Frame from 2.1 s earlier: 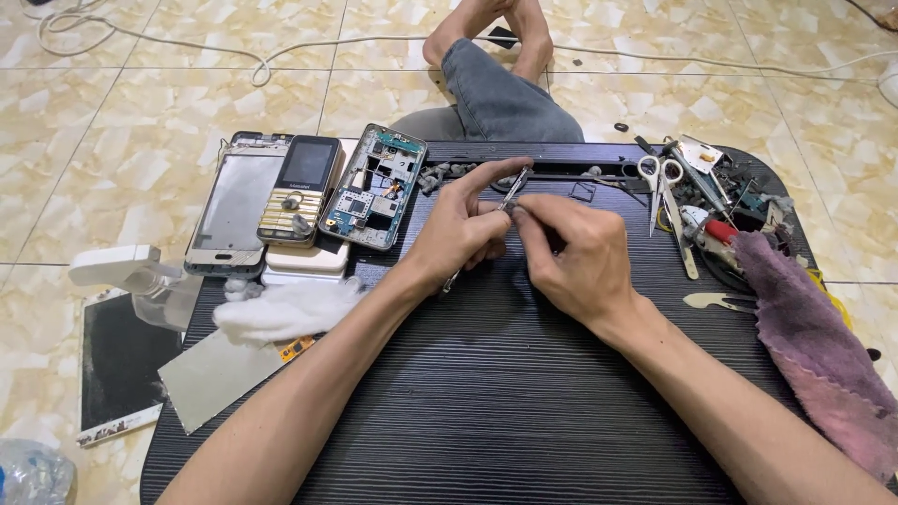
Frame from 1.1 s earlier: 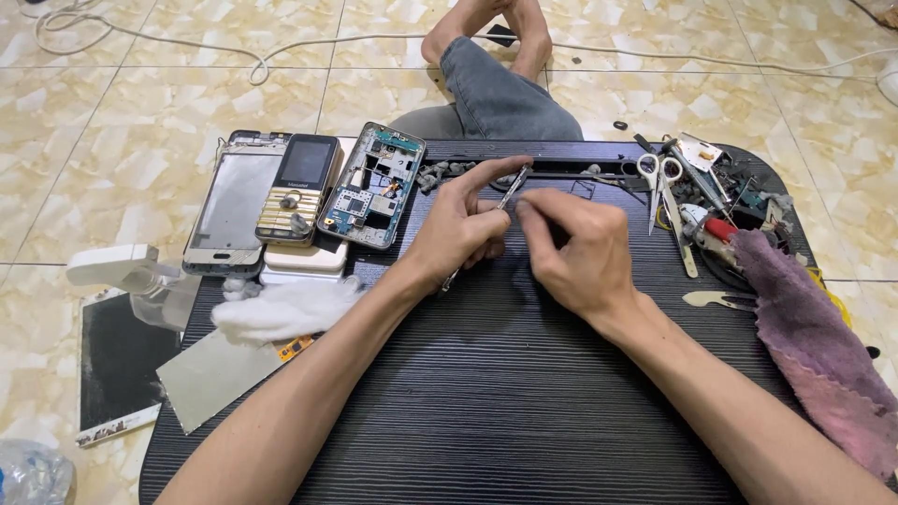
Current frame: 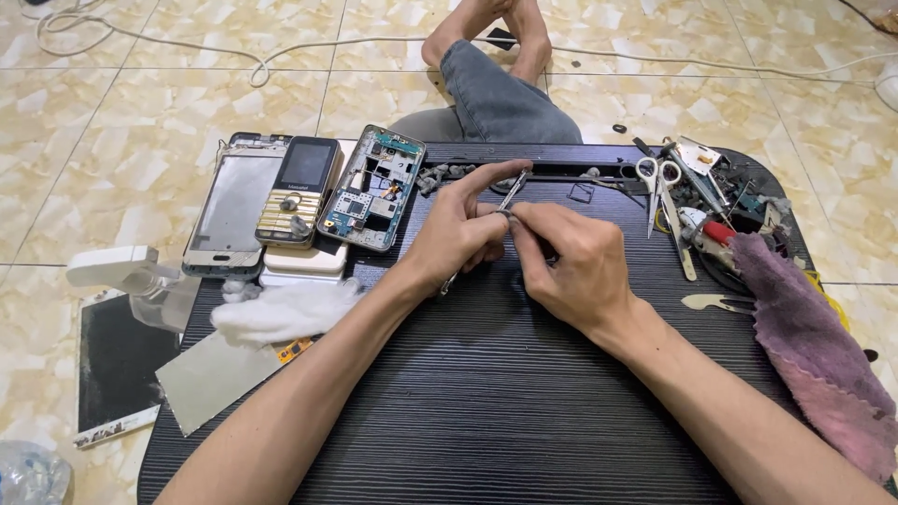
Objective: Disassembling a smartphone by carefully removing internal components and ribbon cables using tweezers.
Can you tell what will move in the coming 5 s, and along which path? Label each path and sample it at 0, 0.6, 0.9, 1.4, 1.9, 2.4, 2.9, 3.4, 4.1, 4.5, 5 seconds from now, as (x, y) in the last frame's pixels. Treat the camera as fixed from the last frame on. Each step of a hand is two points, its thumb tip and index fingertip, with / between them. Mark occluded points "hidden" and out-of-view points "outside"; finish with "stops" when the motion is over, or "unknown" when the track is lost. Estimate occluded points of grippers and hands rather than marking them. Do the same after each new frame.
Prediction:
right hand: (516, 217)/(503, 216) (517, 209)/(511, 208) (520, 207)/(512, 208) stops

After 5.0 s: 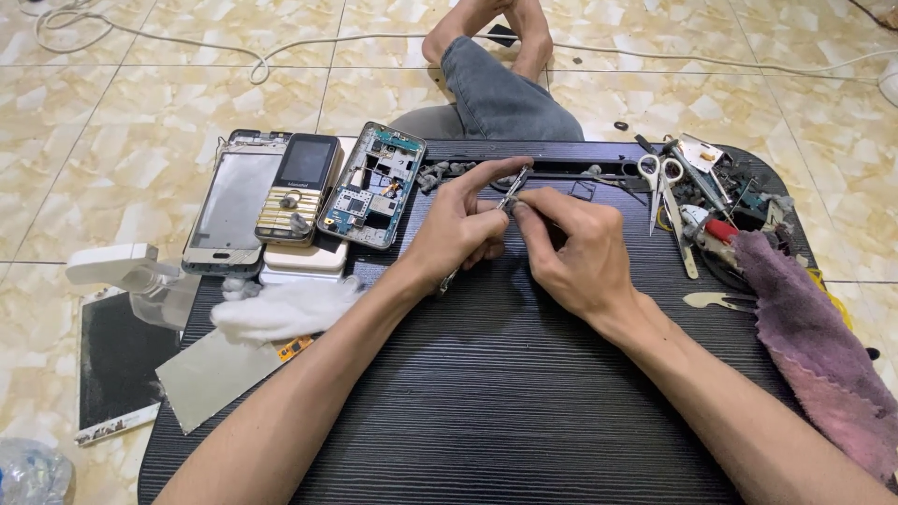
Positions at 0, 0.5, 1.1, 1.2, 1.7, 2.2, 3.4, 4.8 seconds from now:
thin metal smartphone frame: (500, 206) (500, 206) (499, 205) (495, 203) (487, 202) (483, 199) (491, 203) (495, 218)
flat metal scraping tool: (512, 199) (513, 197) (526, 184) (523, 181) (528, 176) (561, 195) hidden (634, 239)
small gray cotton wad: hidden hidden hidden hidden hidden hidden (526, 218) (505, 203)
left hand: (493, 228)/(527, 159) (494, 227)/(528, 159) (494, 226)/(527, 156) (490, 225)/(522, 155) (490, 226)/(512, 151) (486, 220)/(500, 143) (491, 224)/(512, 151) (503, 231)/(524, 164)
right hand: (523, 202)/(511, 213) (525, 199)/(512, 210) (531, 189)/(521, 200) (537, 192)/(520, 196) (551, 186)/(539, 175) (570, 200)/(561, 187) (539, 199)/(534, 186) (515, 193)/(509, 179)

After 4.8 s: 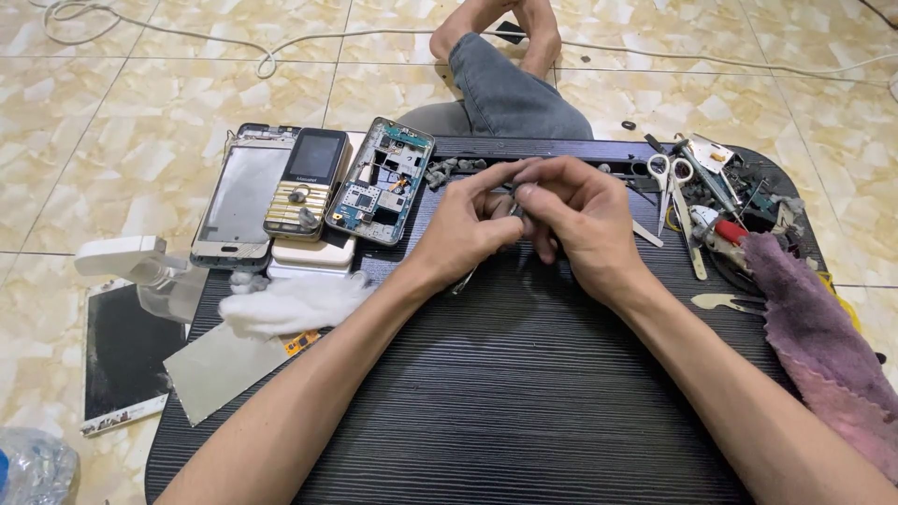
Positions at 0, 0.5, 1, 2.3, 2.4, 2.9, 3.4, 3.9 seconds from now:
small gray cotton wad: (516, 201) (514, 202) (542, 177) (518, 201) (515, 206) (527, 186) stops
right hand: (527, 191)/(521, 177) (522, 198)/(516, 181) (548, 176)/(546, 169) (523, 198)/(523, 183) (518, 204)/(517, 191) (536, 184)/(536, 170) (531, 193)/(532, 180) (532, 190)/(534, 177)

